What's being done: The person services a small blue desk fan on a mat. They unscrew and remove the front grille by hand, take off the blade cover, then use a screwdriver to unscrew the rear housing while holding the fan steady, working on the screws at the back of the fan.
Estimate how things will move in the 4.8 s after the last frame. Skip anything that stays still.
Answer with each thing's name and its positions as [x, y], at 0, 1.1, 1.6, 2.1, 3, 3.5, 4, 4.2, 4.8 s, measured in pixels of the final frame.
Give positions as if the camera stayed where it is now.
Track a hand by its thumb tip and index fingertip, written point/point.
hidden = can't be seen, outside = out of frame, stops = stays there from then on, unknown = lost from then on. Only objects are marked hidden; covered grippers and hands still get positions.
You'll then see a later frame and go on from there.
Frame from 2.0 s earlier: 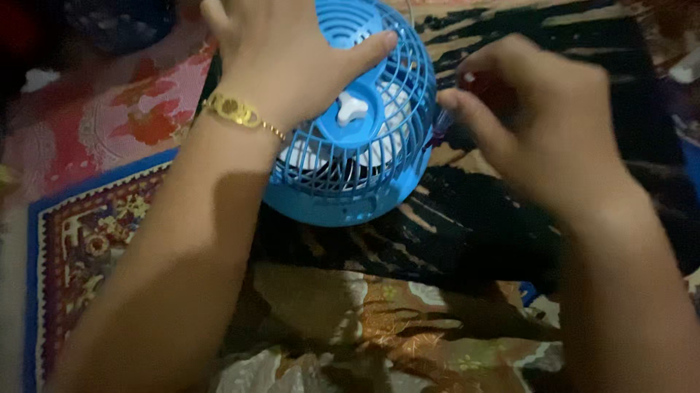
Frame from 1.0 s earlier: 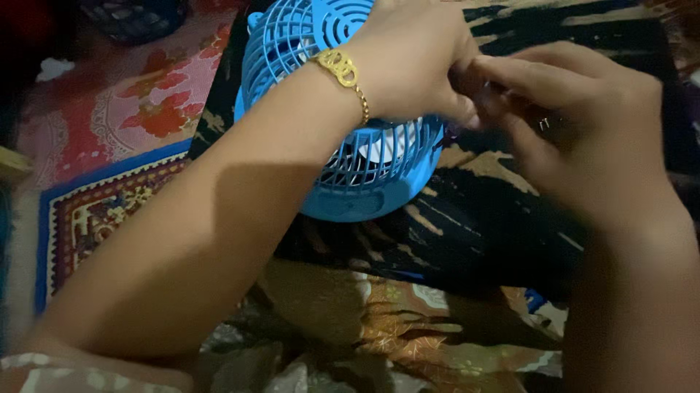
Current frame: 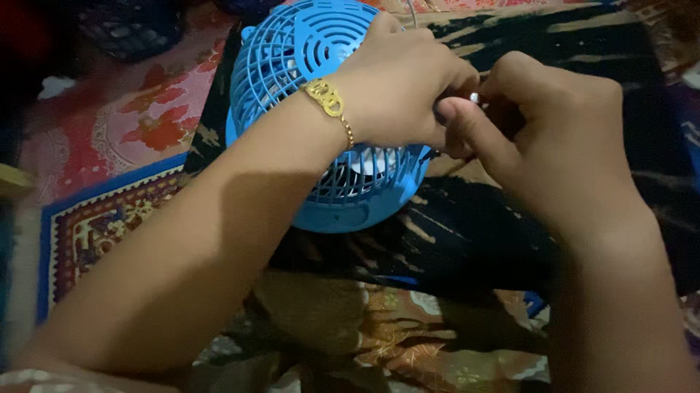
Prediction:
clear screwdriver with red cap: [457, 126] [464, 130] [459, 135] [455, 134] [477, 138] [463, 148] [452, 141] [463, 131] [452, 133]
left hand: [456, 148]/[455, 112] [462, 162]/[443, 127] [465, 159]/[438, 127] [461, 138]/[457, 116] [452, 153]/[429, 121] [446, 159]/[444, 138] [446, 153]/[436, 122] [458, 157]/[441, 123] [441, 152]/[434, 133]
right hand: [449, 106]/[481, 108] [460, 122]/[495, 104] [468, 120]/[490, 98] [479, 123]/[479, 88] [454, 120]/[477, 94] [449, 141]/[461, 116] [448, 129]/[458, 89] [464, 108]/[482, 88] [463, 129]/[483, 101]

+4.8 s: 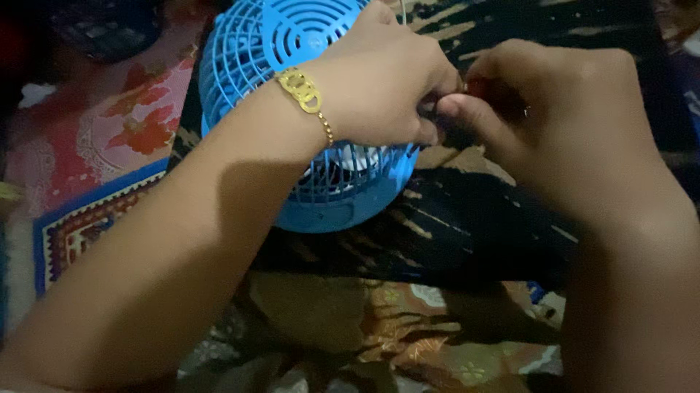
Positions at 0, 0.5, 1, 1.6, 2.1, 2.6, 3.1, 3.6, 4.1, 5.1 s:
small blue desk fan: [312, 112] [312, 112] [312, 112] [312, 112] [312, 112] [289, 92] [272, 73] [277, 78] [292, 107] [253, 78]
clear screwdriver with red cap: hidden hidden hidden hidden hidden [436, 70] [380, 74] stops
left hand: [437, 138]/[428, 118] [445, 133]/[440, 106] [435, 138]/[430, 111] [445, 138]/[426, 113] [434, 128]/[445, 81] [384, 131]/[376, 35] [407, 120]/[384, 31] [403, 120]/[382, 36] [389, 116]/[408, 64] [263, 120]/[278, 8]
right hand: [459, 112]/[478, 80] [454, 116]/[455, 75] [442, 115]/[473, 97] [449, 111]/[477, 84] [501, 113]/[519, 96] [509, 101]/[505, 110] [453, 155]/[438, 125] [474, 105]/[467, 108] [420, 85]/[380, 100] [336, 120]/[341, 71]

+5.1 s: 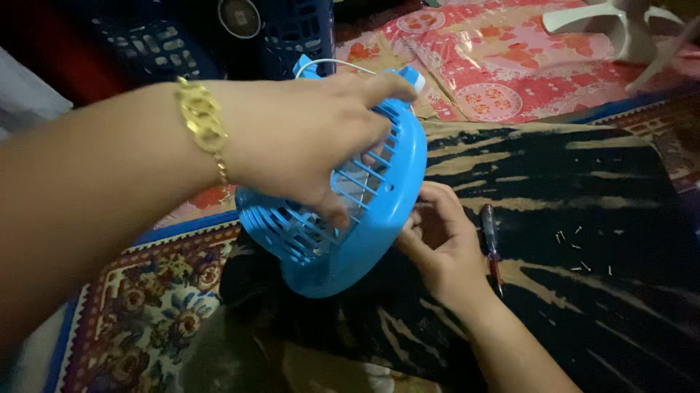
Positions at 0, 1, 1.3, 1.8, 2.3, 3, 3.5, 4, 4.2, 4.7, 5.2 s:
small blue desk fan: [334, 188] [335, 176] [338, 178] [334, 175] [334, 174] [377, 220] [378, 231] [372, 227] [369, 226] stops
clear screwdriver with red cap: [491, 245] [491, 245] [491, 245] [491, 245] [491, 245] [491, 245] [495, 246] [499, 248] [496, 252] [500, 268] [481, 260]
left hand: [336, 223]/[365, 144] [318, 205]/[344, 123] [330, 208]/[367, 118] [315, 201]/[339, 120] [321, 203]/[351, 121] [458, 249]/[498, 179] [487, 277]/[491, 209] [481, 274]/[465, 229] [481, 270]/[469, 227] [478, 276]/[468, 233] [477, 273]/[473, 223]
right hand: [392, 227]/[401, 188] [387, 222]/[387, 185] [406, 220]/[387, 201] [387, 215]/[391, 180] [389, 210]/[394, 171] [473, 252]/[463, 268] [497, 238]/[513, 201] [525, 292]/[530, 262] [520, 302]/[523, 265] [520, 318]/[516, 274] [531, 326]/[524, 265]

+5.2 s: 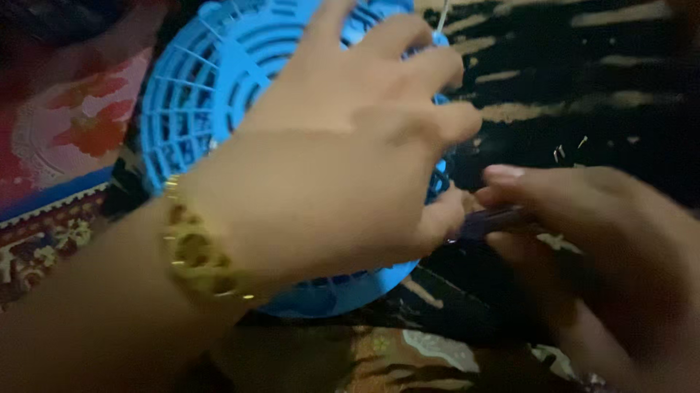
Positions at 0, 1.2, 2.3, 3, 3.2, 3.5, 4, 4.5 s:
small blue desk fan: [293, 147] [268, 158] [310, 159] [308, 160] stops
clear screwdriver with red cap: [494, 222] [503, 215] [478, 259] [484, 322] [454, 284] [448, 299] hidden hidden
left hand: [451, 205]/[446, 130] [438, 208]/[440, 125] [451, 198]/[459, 53] [374, 249]/[371, 41] [369, 250]/[366, 50] [371, 257]/[369, 53] [366, 262]/[363, 60] [371, 266]/[363, 57]
right hand: [519, 263]/[517, 186] [566, 236]/[575, 180] [525, 231]/[530, 196] [471, 224]/[494, 180] [470, 220]/[487, 180] [452, 228]/[478, 165] [463, 221]/[467, 206] [443, 232]/[445, 188]

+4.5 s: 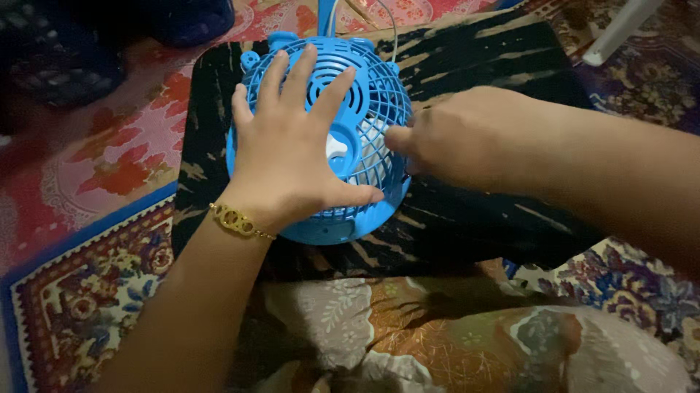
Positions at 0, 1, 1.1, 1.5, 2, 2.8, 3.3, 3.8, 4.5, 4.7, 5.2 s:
small blue desk fan: [323, 139] [322, 138] [320, 139] [321, 140] [322, 141] [322, 140] [321, 139] [320, 139] [319, 139] [320, 141] [310, 133]
clear screwdriver with red cap: hidden [424, 168] [430, 162] [420, 176] [416, 173] [415, 172] [417, 171] [419, 171] [433, 168] [436, 167] [449, 137]
left hand: [373, 201]/[348, 70] [376, 201]/[349, 73] [378, 199]/[350, 70] [377, 200]/[349, 71] [377, 200]/[350, 69] [374, 199]/[348, 69] [373, 195]/[346, 64] [374, 195]/[347, 65] [373, 196]/[346, 64] [373, 197]/[347, 62] [334, 168]/[278, 47]
right hand: [413, 168]/[409, 143] [422, 177]/[451, 165] [419, 172]/[457, 164] [466, 170]/[421, 152] [421, 171]/[442, 155] [418, 171]/[442, 157] [443, 176]/[408, 163] [420, 170]/[449, 151] [425, 177]/[442, 170] [433, 156]/[464, 172] [464, 142]/[477, 144]

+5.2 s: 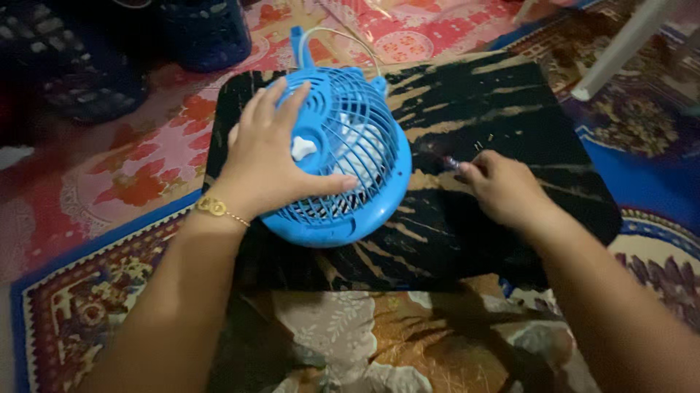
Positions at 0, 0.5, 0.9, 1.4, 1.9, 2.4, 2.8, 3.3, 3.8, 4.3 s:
small blue desk fan: [326, 156] [324, 156] [316, 144] [255, 127] [253, 120] [253, 117] [253, 120] [259, 121] [324, 136] [347, 143]
clear screwdriver with red cap: [448, 163] [445, 167] [442, 171] [437, 177] [437, 177] hidden hidden hidden hidden hidden
left hand: [347, 187]/[303, 82] [361, 183]/[345, 95] [386, 139]/[384, 86] [267, 64]/[257, 57] [260, 55]/[244, 49] [268, 61]/[250, 51] [273, 56]/[252, 55] [281, 52]/[264, 53] [279, 48]/[257, 18] [286, 128]/[266, 127]
right hand: [462, 168]/[474, 170] [405, 149]/[377, 157] [406, 135]/[381, 135] [317, 149]/[312, 119] [322, 119]/[314, 105] [308, 117]/[310, 32] [312, 110]/[310, 32] [325, 107]/[335, 43] [379, 158]/[373, 130] [419, 142]/[407, 120]

